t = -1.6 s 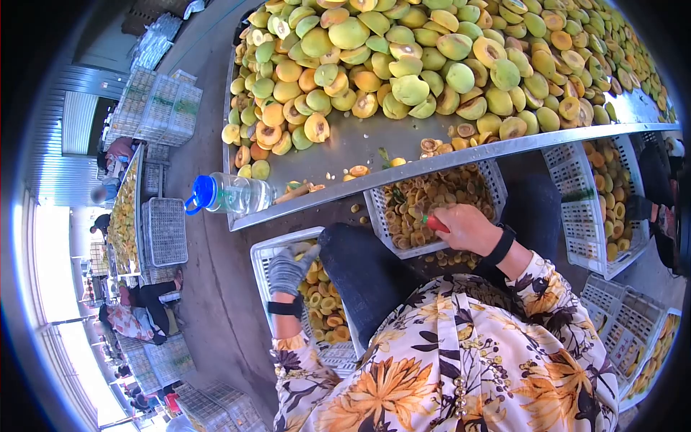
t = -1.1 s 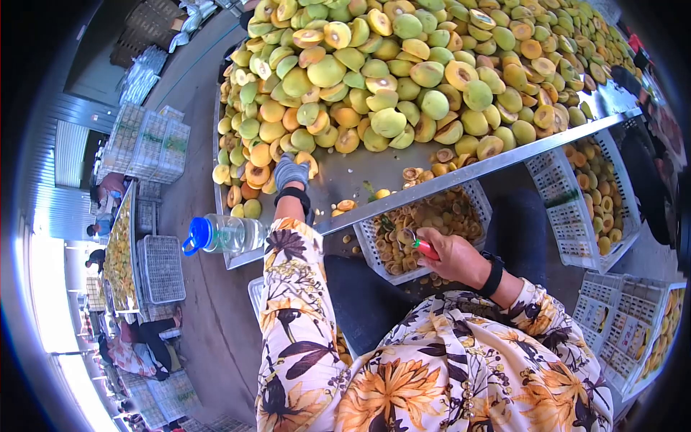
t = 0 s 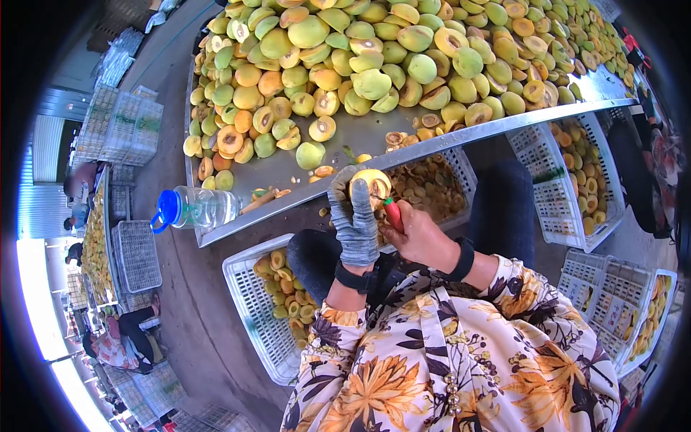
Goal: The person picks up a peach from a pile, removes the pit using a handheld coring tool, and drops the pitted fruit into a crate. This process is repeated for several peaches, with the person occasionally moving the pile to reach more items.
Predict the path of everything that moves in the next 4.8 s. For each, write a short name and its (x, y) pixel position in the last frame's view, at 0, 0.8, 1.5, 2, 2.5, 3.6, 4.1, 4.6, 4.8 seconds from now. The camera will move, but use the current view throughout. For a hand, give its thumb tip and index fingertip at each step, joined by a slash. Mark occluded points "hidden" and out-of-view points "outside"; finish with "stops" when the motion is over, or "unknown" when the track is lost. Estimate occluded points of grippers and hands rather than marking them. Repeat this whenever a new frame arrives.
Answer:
red-handled coring tool: (393, 214) (387, 231) (375, 232) (407, 222) (401, 213) (385, 220) (375, 226) (375, 237) (370, 235)
yellow-orange peach half: (371, 188) (369, 210) (362, 200) (299, 247) hidden hidden hidden hidden hidden
green peach half: (310, 154) (310, 154) (310, 154) (310, 154) hidden (367, 194) (350, 210) (358, 213) (358, 206)
left hand: (356, 185)/(354, 173) (363, 188)/(368, 181) (354, 182)/(357, 175) (302, 238)/(288, 223) (329, 158)/(308, 137) (355, 184)/(357, 171) (345, 188)/(351, 180) (352, 190)/(366, 187) (344, 185)/(358, 180)
right hand: (385, 232)/(395, 219) (389, 246)/(388, 237) (373, 261)/(368, 258) (405, 235)/(405, 229) (400, 231)/(402, 211) (384, 239)/(390, 227) (383, 241)/(381, 231) (380, 261)/(378, 256) (371, 264)/(366, 263)

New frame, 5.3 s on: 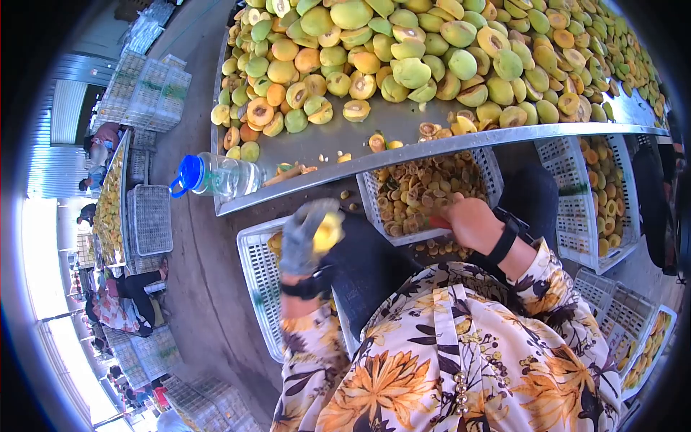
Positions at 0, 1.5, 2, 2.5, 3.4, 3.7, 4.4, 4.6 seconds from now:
red-handled coring tool: (438, 221) (418, 197) (421, 208) (418, 201) (419, 215) (418, 218) (429, 208) (439, 218)
yellow-green peach half: (356, 110) (393, 175) (408, 182) (405, 177) (407, 190) (406, 193) (369, 180) hidden
left hand: (333, 229)/(330, 210) (362, 154)/(382, 148) (390, 158)/(404, 159) (383, 156)/(398, 152) (399, 155)/(412, 164) (402, 156)/(414, 168) (351, 157)/(368, 160) (301, 211)/(295, 206)
right hand: (448, 232)/(443, 223) (413, 213)/(421, 197) (421, 226)/(427, 214) (421, 220)/(423, 205) (423, 233)/(420, 221) (424, 242)/(419, 235) (427, 244)/(415, 237) (436, 230)/(435, 224)

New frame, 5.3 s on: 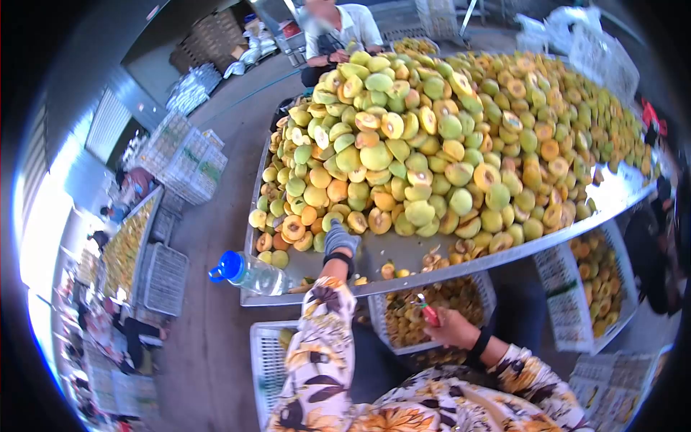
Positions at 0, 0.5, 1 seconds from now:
red-handled coring tool: (429, 313) (437, 283) (419, 318)
left hand: (356, 239)/(332, 220) (418, 301)/(405, 264) (382, 286)/(396, 274)
right hand: (424, 328)/(430, 323) (419, 297)/(419, 296) (415, 330)/(422, 316)

